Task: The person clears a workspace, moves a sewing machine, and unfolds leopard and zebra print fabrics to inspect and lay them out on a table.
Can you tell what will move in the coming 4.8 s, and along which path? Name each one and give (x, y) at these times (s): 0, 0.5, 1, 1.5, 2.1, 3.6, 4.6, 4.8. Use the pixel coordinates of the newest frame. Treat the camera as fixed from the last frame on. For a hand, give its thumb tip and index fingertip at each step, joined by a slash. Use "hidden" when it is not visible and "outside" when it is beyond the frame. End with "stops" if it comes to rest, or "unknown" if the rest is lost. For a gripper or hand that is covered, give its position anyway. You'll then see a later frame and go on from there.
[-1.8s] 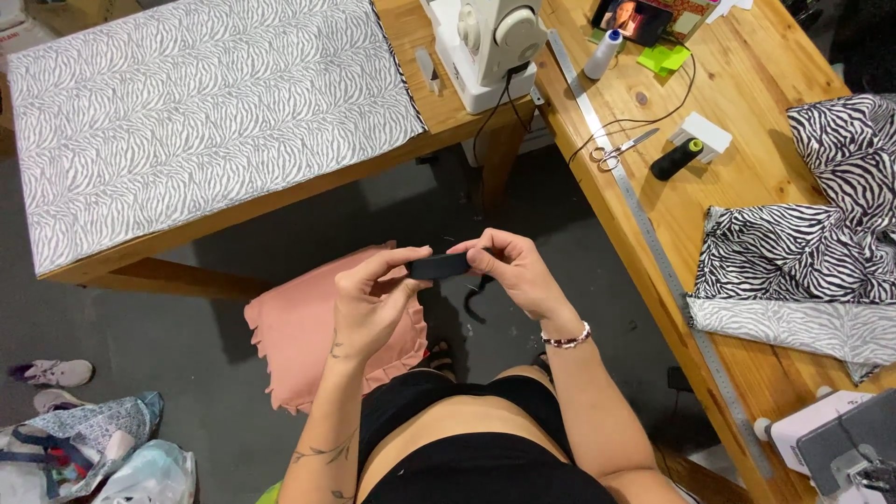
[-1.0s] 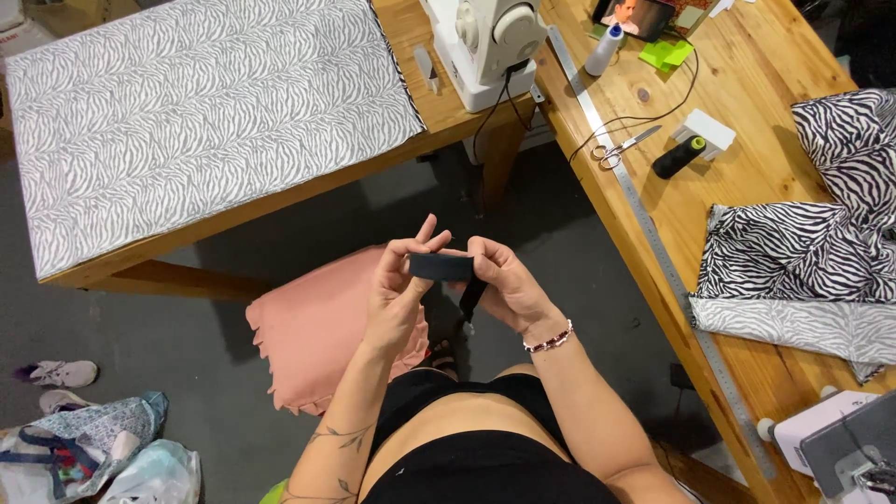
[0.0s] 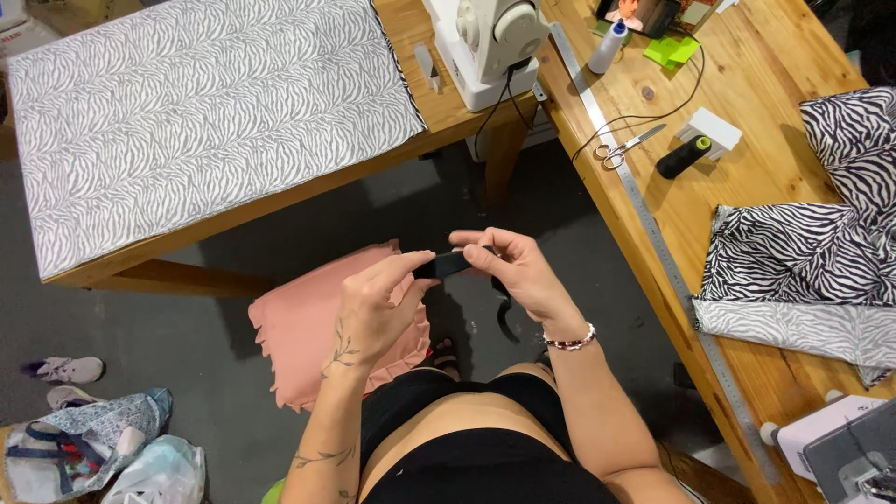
black elastic band: (444, 265) (448, 266) (440, 262) (443, 264) (445, 259) (508, 76) (523, 30) (517, 35)
left hand: (425, 279)/(433, 256) (422, 273)/(433, 249) (428, 269)/(426, 248) (432, 274)/(425, 255) (426, 276)/(437, 256) (498, 91)/(512, 59) (500, 40)/(516, 13) (500, 45)/(511, 22)
right hand: (464, 249)/(477, 268) (465, 254)/(476, 270) (465, 242)/(476, 263) (463, 236)/(484, 263) (446, 258)/(474, 271) (636, 68)/(641, 29) (627, 34)/(641, 14) (634, 18)/(634, 18)

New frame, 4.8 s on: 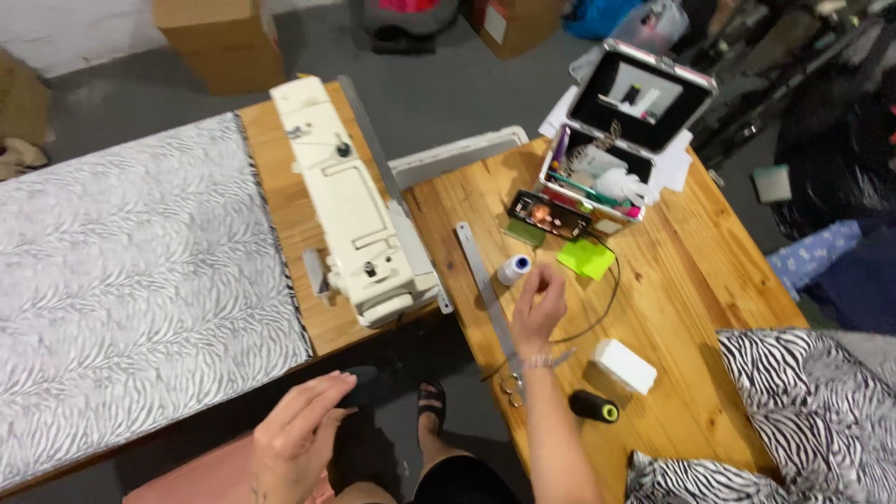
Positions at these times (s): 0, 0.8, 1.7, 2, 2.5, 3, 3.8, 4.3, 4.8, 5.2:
black elastic band: (361, 388) outside outside outside outside outside outside outside outside outside
left hand: (340, 399)/(351, 380) outside outside outside outside outside outside outside outside outside
right hand: (531, 274)/(533, 265) outside outside outside outside outside outside outside outside outside

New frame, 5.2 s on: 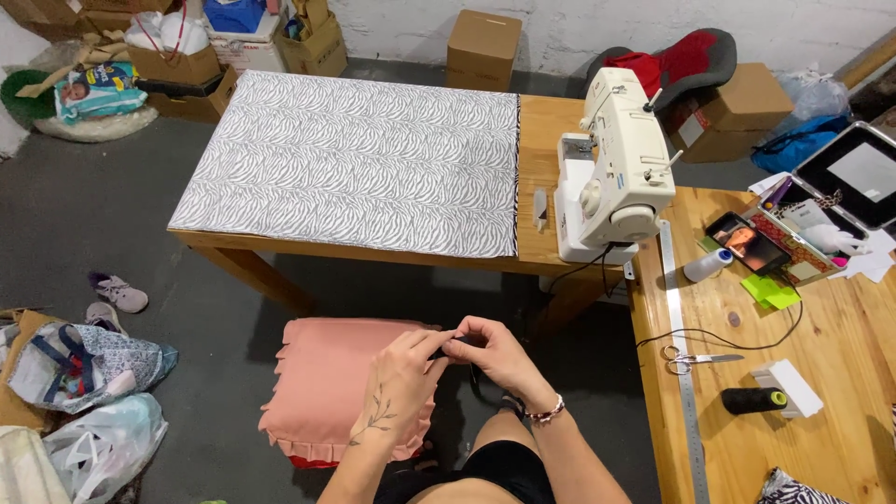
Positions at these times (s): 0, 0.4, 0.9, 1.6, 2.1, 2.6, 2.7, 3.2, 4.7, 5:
black elastic band: (455, 344) (442, 342) (448, 349) (441, 340) (438, 347) (439, 334) (440, 335) (442, 324) (439, 340) (438, 342)
left hand: (446, 355)/(454, 334) (445, 351)/(448, 329) (448, 357)/(451, 342) (435, 347)/(446, 328) (439, 355)/(448, 338) (440, 343)/(444, 321) (434, 342)/(443, 322) (437, 330)/(439, 313) (428, 350)/(431, 330) (434, 352)/(436, 335)
right hand: (443, 344)/(456, 349) (459, 338)/(465, 346) (448, 346)/(458, 353) (461, 335)/(469, 349) (446, 344)/(455, 352) (456, 326)/(464, 339) (457, 326)/(465, 339) (460, 314)/(459, 334) (490, 307)/(488, 305) (468, 325)/(475, 293)

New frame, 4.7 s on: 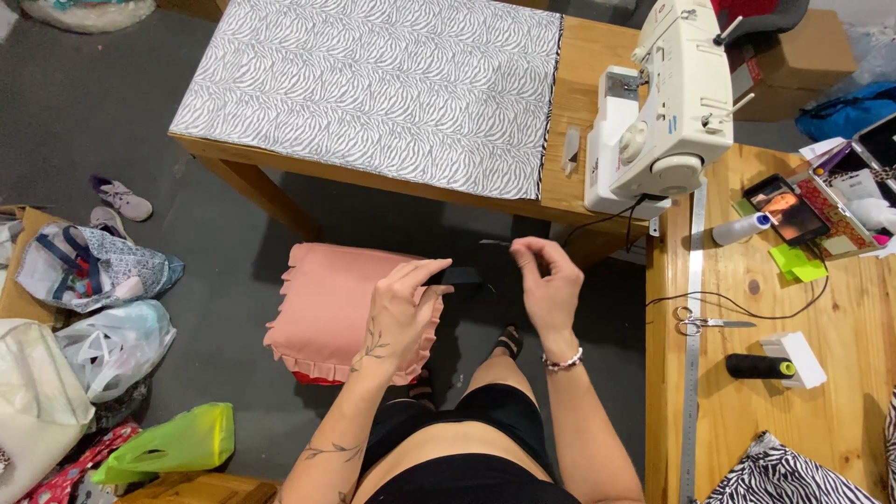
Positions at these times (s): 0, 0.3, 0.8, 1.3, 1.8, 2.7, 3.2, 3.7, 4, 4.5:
black elastic band: (456, 276) (456, 278) (454, 280) (464, 283) (477, 289) (467, 285) (480, 289) (465, 278) stops
left hand: (445, 285)/(449, 265) (451, 288)/(455, 270) (454, 288)/(457, 268) (464, 294)/(463, 270) (457, 300)/(463, 279) (455, 296)/(459, 277) (458, 299)/(465, 280) (450, 284)/(454, 265) (463, 293)/(469, 270) (459, 286)/(464, 266)
right hand: (514, 247)/(512, 244) (489, 263)/(499, 231) (474, 280)/(477, 282) (483, 270)/(496, 290) (465, 286)/(484, 295) (489, 275)/(498, 294) (465, 288)/(482, 292) (487, 274)/(488, 283) (479, 281)/(485, 290) (489, 274)/(488, 287)

